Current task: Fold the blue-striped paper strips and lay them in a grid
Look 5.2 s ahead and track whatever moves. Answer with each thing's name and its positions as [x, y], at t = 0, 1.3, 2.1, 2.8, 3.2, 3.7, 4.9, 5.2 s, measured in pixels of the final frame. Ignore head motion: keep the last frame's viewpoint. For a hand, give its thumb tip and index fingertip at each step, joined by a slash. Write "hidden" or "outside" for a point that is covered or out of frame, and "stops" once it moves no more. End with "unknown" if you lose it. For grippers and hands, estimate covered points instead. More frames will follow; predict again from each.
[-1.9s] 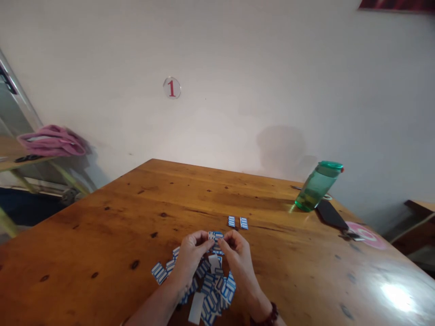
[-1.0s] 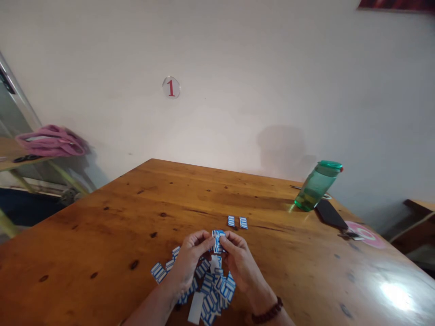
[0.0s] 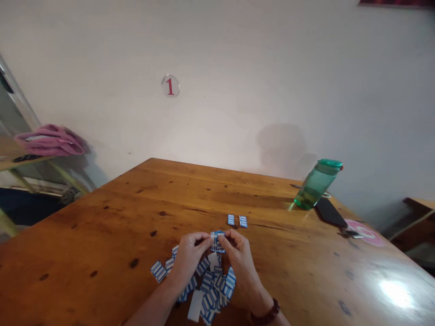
blue-striped paper strip stack: [217, 240] [233, 228] [233, 248] [227, 252] [227, 253] [228, 253] [221, 251] [221, 251]
pile of blue-striped paper strips: [207, 284] [190, 273] [187, 274] [201, 288] stops
left hand: [216, 239]/[216, 246] [232, 282]/[235, 245] [214, 249]/[215, 228] [210, 273]/[217, 244] [214, 279]/[218, 248] [214, 277]/[219, 249] [219, 251]/[215, 257] [219, 253]/[215, 258]
right hand: [218, 235]/[218, 243] [233, 226]/[235, 231] [240, 248]/[236, 252] [231, 254]/[227, 256] [231, 254]/[227, 256] [232, 252]/[228, 257] [227, 254]/[230, 260] [227, 253]/[229, 260]

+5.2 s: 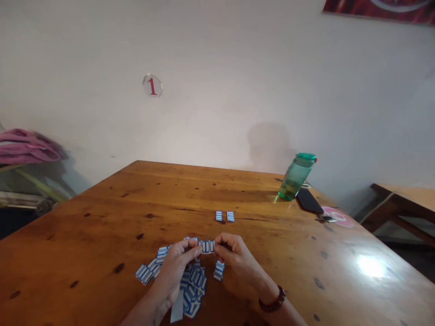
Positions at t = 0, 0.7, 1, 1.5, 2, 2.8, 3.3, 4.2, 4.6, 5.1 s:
blue-striped paper strip stack: [207, 246] [207, 246] [207, 246] [208, 247] [210, 252] [209, 255] [208, 246] [209, 244] [209, 247] [210, 241]
left hand: [205, 248]/[202, 254] [204, 247]/[201, 252] [204, 246]/[200, 250] [205, 247]/[201, 252] [205, 250]/[204, 255] [206, 251]/[204, 255] [209, 249]/[208, 249] [207, 247]/[204, 249] [208, 248]/[204, 249] [201, 247]/[203, 238]
right hand: [213, 247]/[215, 254] [215, 248]/[215, 254] [213, 248]/[214, 251] [215, 242]/[215, 255] [213, 250]/[212, 252] [211, 254]/[209, 255] [208, 247]/[214, 254] [214, 237]/[217, 245] [212, 240]/[215, 251] [214, 242]/[212, 249]

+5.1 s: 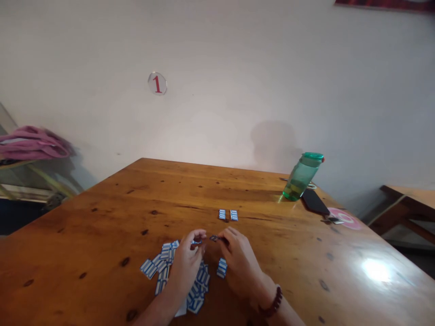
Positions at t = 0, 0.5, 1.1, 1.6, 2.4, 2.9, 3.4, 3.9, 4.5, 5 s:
blue-striped paper strip stack: [213, 238] [217, 242] [215, 242] [212, 248] [215, 245] [247, 214] stops
left hand: [205, 244]/[207, 236] [203, 260]/[208, 237] [207, 250]/[210, 235] [210, 244]/[207, 248] [208, 243]/[209, 244] [195, 235]/[198, 232] [193, 234]/[196, 231] [193, 234]/[195, 232] [187, 230]/[189, 227] [177, 227]/[178, 223]
right hand: [217, 239]/[216, 246] [221, 243]/[219, 246] [218, 242]/[217, 248] [214, 236]/[216, 249] [219, 243]/[220, 247] [250, 208]/[250, 207] [249, 207]/[251, 205] [248, 214]/[250, 216] [248, 209]/[248, 214] [224, 227]/[220, 230]

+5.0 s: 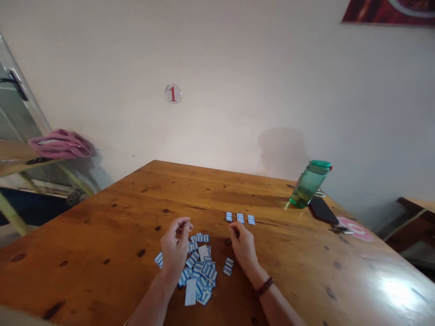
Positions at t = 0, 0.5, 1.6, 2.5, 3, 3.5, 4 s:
blue-striped paper strip: [203, 253] [203, 253] [203, 253] hidden hidden hidden [210, 237]
left hand: [188, 224]/[189, 221] [188, 253]/[180, 231] [199, 252]/[210, 249] [202, 253]/[208, 247] [202, 257]/[207, 246] [201, 254]/[203, 249] [210, 231]/[204, 234]
right hand: [231, 228]/[227, 231] [230, 233]/[226, 236] [229, 234]/[225, 238] [227, 235]/[222, 239] stops

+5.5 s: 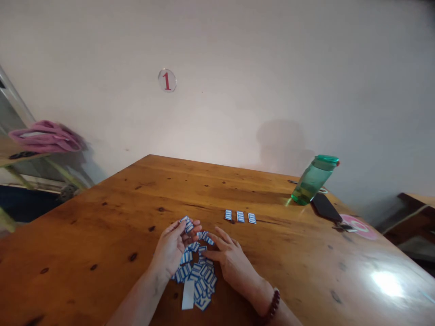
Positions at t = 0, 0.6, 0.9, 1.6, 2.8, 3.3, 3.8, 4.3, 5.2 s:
blue-striped paper strip: [188, 224] [191, 226] [193, 227] [202, 232] [212, 239] [214, 238] [214, 237] [198, 227] [181, 216]
blue-striped paper strip: [203, 251] [217, 248] [218, 248] [219, 235] [219, 236] [216, 238] [215, 237] [199, 228] [181, 217]
left hand: [188, 223]/[191, 221] [184, 219]/[196, 222] [185, 220]/[198, 222] [205, 233]/[206, 231] [217, 239]/[216, 239] [219, 240]/[220, 236] [219, 238]/[222, 237] [201, 227]/[201, 225] [180, 220]/[178, 217]
right hand: [222, 257]/[201, 257] [221, 250]/[213, 244] [220, 250]/[216, 246] [223, 234]/[224, 237] [223, 234]/[223, 241] [219, 236]/[222, 245] [219, 237]/[221, 246] [230, 244]/[227, 249] [212, 279]/[202, 268]

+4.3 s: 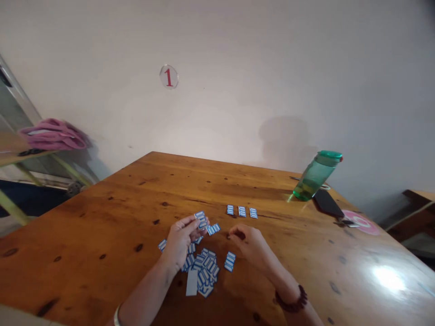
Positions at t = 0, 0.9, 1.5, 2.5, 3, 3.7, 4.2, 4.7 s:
blue-striped paper strip: [200, 220] [183, 210] [185, 212] [215, 238] [217, 240] [212, 235] [195, 219] [196, 220]
blue-striped paper strip: [201, 221] [184, 211] [186, 212] [216, 238] [217, 240] [212, 235] [195, 219] [196, 220]
blue-striped paper strip: hidden [209, 261] [219, 245] [218, 240] [218, 242] [213, 236] [196, 220] [197, 221]
left hand: [203, 220]/[203, 218] [182, 214]/[181, 211] [184, 215]/[182, 212] [221, 241]/[222, 244] [224, 241]/[226, 243] [216, 234]/[218, 238] [197, 219]/[197, 218] [199, 220]/[199, 219]
right hand: [232, 236]/[228, 241] [213, 269]/[204, 259] [221, 244]/[225, 254] [221, 236]/[223, 242] [221, 236]/[223, 244] [222, 233]/[221, 235] [219, 254]/[203, 259] [211, 268]/[209, 262]

